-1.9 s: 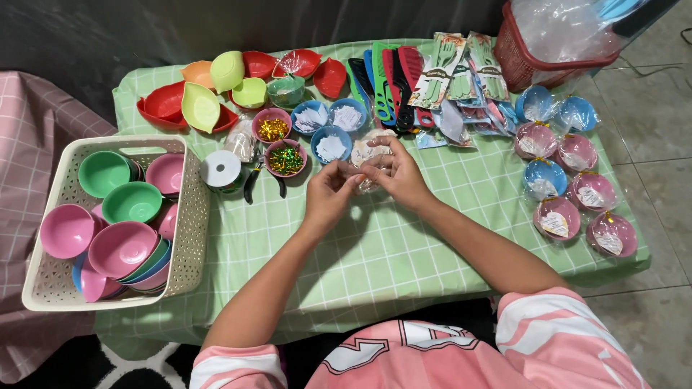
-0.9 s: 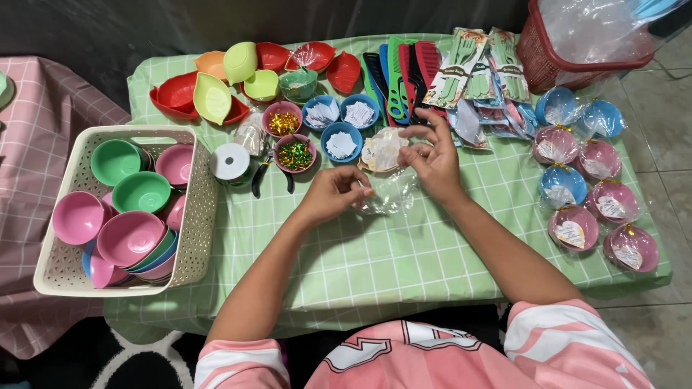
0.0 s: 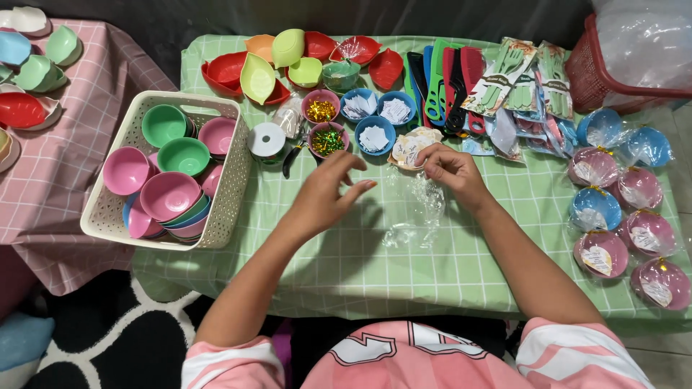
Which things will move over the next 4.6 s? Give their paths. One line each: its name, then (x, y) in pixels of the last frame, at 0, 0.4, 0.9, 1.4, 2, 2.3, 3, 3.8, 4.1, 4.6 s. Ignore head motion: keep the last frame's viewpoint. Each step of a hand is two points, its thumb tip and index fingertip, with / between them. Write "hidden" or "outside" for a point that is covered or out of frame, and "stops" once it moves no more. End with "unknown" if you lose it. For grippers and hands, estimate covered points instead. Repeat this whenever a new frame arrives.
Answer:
clear plastic bag: (416, 212) (411, 210) (409, 220) (402, 223) (413, 211) (419, 212) (423, 208) (372, 208) (373, 205) (386, 217)
pink plastic bowl: (169, 196) (173, 195) (240, 147) (390, 150) (390, 148) (397, 152) (412, 157) (383, 156) (381, 152) (397, 167)
left hand: (367, 182)/(363, 170) (166, 181)/(139, 181) (212, 157)/(223, 121) (373, 143)/(376, 134) (382, 156)/(378, 138) (387, 161)/(381, 132) (401, 181)/(393, 148) (367, 167)/(374, 135) (365, 163)/(370, 134) (381, 177)/(389, 146)
right hand: (423, 166)/(426, 180) (425, 166)/(426, 180) (416, 169)/(415, 181) (399, 181)/(398, 186) (412, 165)/(415, 154) (413, 164)/(423, 146) (423, 150)/(424, 132) (427, 146)/(427, 137) (412, 154)/(422, 143) (437, 141)/(446, 139)

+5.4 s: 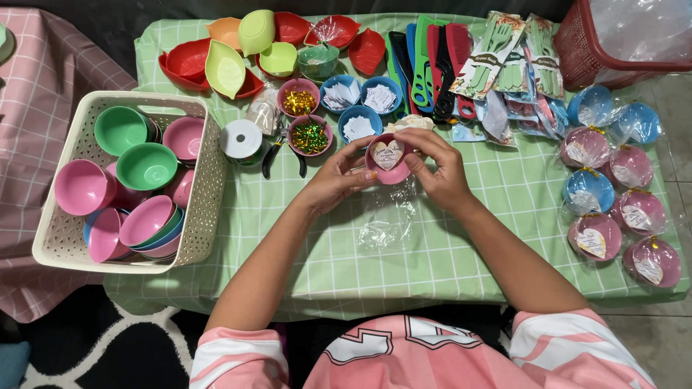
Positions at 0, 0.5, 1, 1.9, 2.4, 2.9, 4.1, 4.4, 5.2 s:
clear plastic bag: (387, 216) (385, 218) (394, 220) (400, 215) (375, 215) (374, 187) (382, 205) (379, 193) (385, 185)
pink plastic bowl: (389, 159) (393, 173) (395, 181) (397, 205) (375, 215) (371, 185) (382, 215) (377, 193) (385, 188)
heart-shaped paper tag: (387, 156) (392, 167) (394, 175) (399, 203) (377, 209) (373, 188) (388, 213) (383, 198) (393, 185)
left hand: (376, 175)/(376, 137) (376, 170)/(380, 147) (379, 173)/(371, 169) (385, 168)/(374, 167) (379, 161)/(368, 160) (403, 194)/(368, 139) (373, 164)/(370, 166) (389, 184)/(374, 150) (368, 152)/(365, 146)
right hand: (403, 153)/(396, 136) (402, 162)/(406, 163) (414, 156)/(406, 154) (408, 157)/(409, 164) (387, 189)/(389, 173) (392, 166)/(399, 164) (397, 170)/(393, 159) (399, 167)/(405, 165) (392, 171)/(394, 141)

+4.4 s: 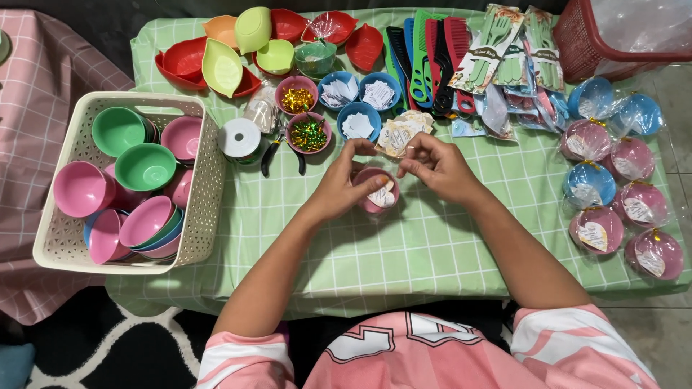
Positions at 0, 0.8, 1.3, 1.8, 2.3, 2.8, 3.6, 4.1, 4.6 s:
pink plastic bowl: (376, 190) (384, 184) (378, 203) (385, 189) (383, 204) (384, 200) (384, 199) (386, 205) (388, 194)
heart-shaped paper tag: (382, 194) (392, 181) (385, 197) (389, 184) (384, 200) (388, 199) hidden hidden hidden
left hand: (388, 181)/(372, 146) (366, 149)/(364, 143) (369, 155)/(369, 158) (387, 160)/(380, 150) (383, 160)/(382, 157) (366, 149)/(355, 133) (379, 161)/(376, 157) (383, 169)/(378, 155) (387, 164)/(375, 141)
right hand: (397, 164)/(404, 161) (391, 168)/(392, 137) (380, 185)/(373, 164) (392, 159)/(384, 155) (389, 164)/(385, 174) (385, 168)/(378, 172) (380, 173)/(388, 177) (375, 182)/(387, 182) (391, 169)/(389, 176)

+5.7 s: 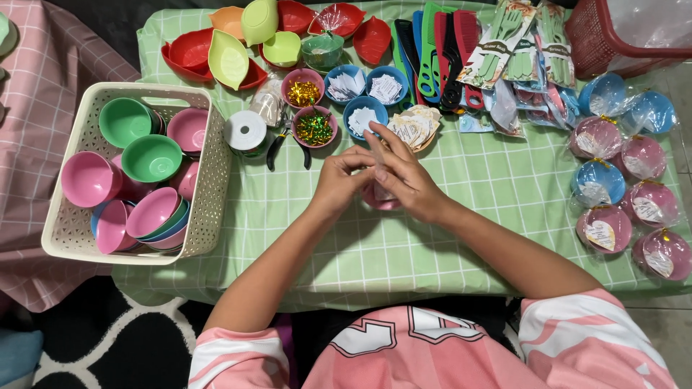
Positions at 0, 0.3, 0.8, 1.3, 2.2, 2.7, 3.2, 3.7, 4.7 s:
clear plastic bag: (379, 190) (311, 200) (299, 200) (297, 198) (386, 170) (390, 170) (380, 192) (381, 185) (395, 174)
pink plastic bowl: (379, 193) (310, 203) (299, 203) (297, 201) (386, 173) (390, 173) (380, 193) (381, 187) (395, 176)
heart-shaped paper tag: (382, 191) (315, 205) (305, 205) (302, 203) (388, 176) (393, 175) (378, 194) (379, 188) hidden
gold twist tie: hidden hidden hidden (300, 122) (392, 140) (397, 141) (395, 168) (392, 158) (397, 156)
left hand: (383, 171)/(382, 162) (307, 178)/(306, 172) (293, 178)/(289, 180) (290, 177)/(287, 180) (381, 145)/(380, 131) (391, 144)/(388, 128) (396, 171)/(377, 138) (385, 155)/(384, 140) (382, 158)/(392, 163)
right hand: (377, 169)/(365, 131) (333, 128)/(328, 128) (309, 117)/(308, 123) (306, 121)/(299, 116) (397, 142)/(397, 133) (415, 136)/(407, 129) (393, 177)/(393, 159) (394, 167)/(400, 159) (395, 158)/(402, 151)

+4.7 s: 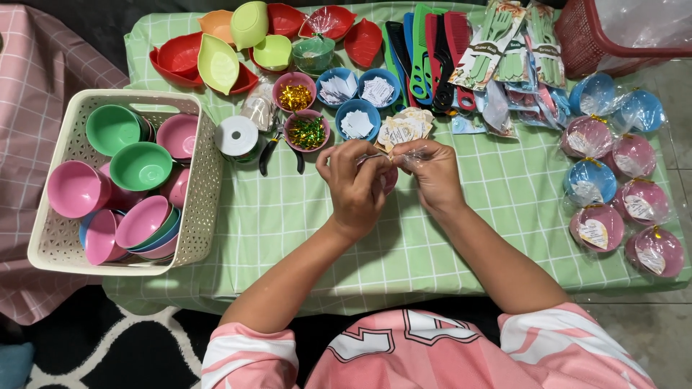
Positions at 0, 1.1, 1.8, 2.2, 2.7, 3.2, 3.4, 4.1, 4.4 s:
pink plastic bowl: (388, 178) (390, 173) (383, 186) (380, 182) (380, 178) (399, 192) (398, 191) (385, 185) (385, 191)
heart-shaped paper tag: hidden hidden (383, 192) (379, 186) (379, 183) (401, 196) (400, 195) (388, 188) (389, 194)
gold twist tie: (390, 158) (393, 156) (388, 160) (387, 155) (386, 153) (404, 165) (401, 166) hidden hidden
left hand: (375, 160)/(385, 165) (394, 158)/(389, 156) (388, 162)/(391, 151) (383, 157)/(388, 149) (382, 156)/(384, 148) (402, 167)/(402, 161) (399, 167)/(399, 160) (373, 141)/(372, 138) (372, 145)/(371, 148)
right hand: (388, 159)/(395, 152) (391, 153)/(395, 147) (386, 155)/(391, 151) (390, 147)/(394, 124) (392, 145)/(411, 109) (411, 136)/(455, 85) (411, 135)/(460, 83) (378, 163)/(381, 149) (378, 165)/(378, 157)

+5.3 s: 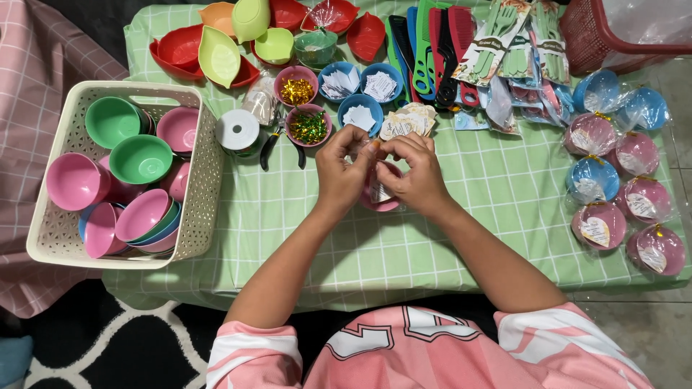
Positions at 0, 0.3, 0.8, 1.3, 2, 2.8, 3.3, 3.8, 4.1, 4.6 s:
clear plastic bag: (377, 188) (380, 190) (381, 188) (384, 175) (393, 177) (389, 170) (397, 175) stops
pink plastic bowl: (378, 190) (380, 193) (381, 194) (384, 179) (391, 184) (389, 174) (395, 182) stops
heart-shaped paper tag: (379, 191) (381, 194) (382, 196) (382, 181) (390, 187) (390, 177) (394, 187) (396, 186) (389, 181) (396, 186)
left hand: (375, 143)/(370, 147) (382, 142)/(375, 145) (374, 135)/(371, 138) (386, 150)/(381, 141) (399, 158)/(397, 154) (384, 148)/(381, 144) (398, 155)/(396, 152) (396, 153)/(392, 152) (381, 143)/(380, 146) (377, 147)/(365, 133)
right hand: (377, 165)/(379, 156) (375, 164)/(378, 161) (377, 165)/(377, 164) (391, 149)/(395, 134) (403, 134)/(401, 140) (394, 145)/(396, 128) (410, 132)/(408, 139) (416, 130)/(411, 134) (380, 156)/(397, 117) (386, 156)/(385, 154)

